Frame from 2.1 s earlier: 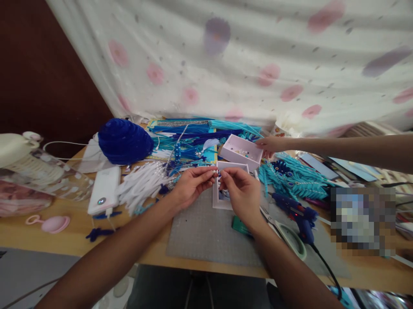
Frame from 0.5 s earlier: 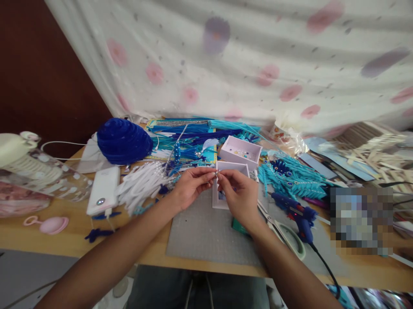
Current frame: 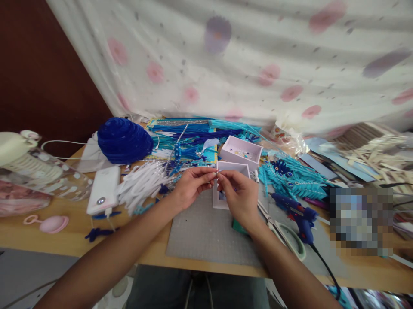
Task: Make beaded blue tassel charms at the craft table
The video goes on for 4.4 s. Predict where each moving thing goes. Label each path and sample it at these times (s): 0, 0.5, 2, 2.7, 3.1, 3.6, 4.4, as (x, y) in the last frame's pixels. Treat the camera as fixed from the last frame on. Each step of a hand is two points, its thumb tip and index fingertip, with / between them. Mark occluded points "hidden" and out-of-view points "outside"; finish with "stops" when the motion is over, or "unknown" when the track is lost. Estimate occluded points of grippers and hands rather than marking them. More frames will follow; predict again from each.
left hand: (217, 175)/(216, 171) (215, 171)/(216, 171) (214, 170)/(210, 182) (215, 171)/(211, 181) (216, 173)/(211, 183) (217, 173)/(221, 169) (217, 174)/(215, 174)

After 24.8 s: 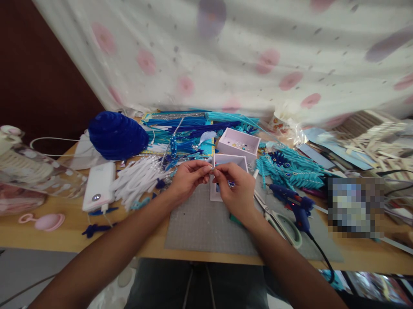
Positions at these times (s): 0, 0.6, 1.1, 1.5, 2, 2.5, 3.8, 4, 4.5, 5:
left hand: (213, 168)/(211, 167) (213, 168)/(210, 167) (213, 167)/(210, 167) (212, 167)/(212, 164) (213, 165)/(209, 175) (212, 164)/(206, 177) (210, 163)/(213, 165) (211, 165)/(214, 164) (213, 168)/(212, 167) (212, 168)/(211, 169)

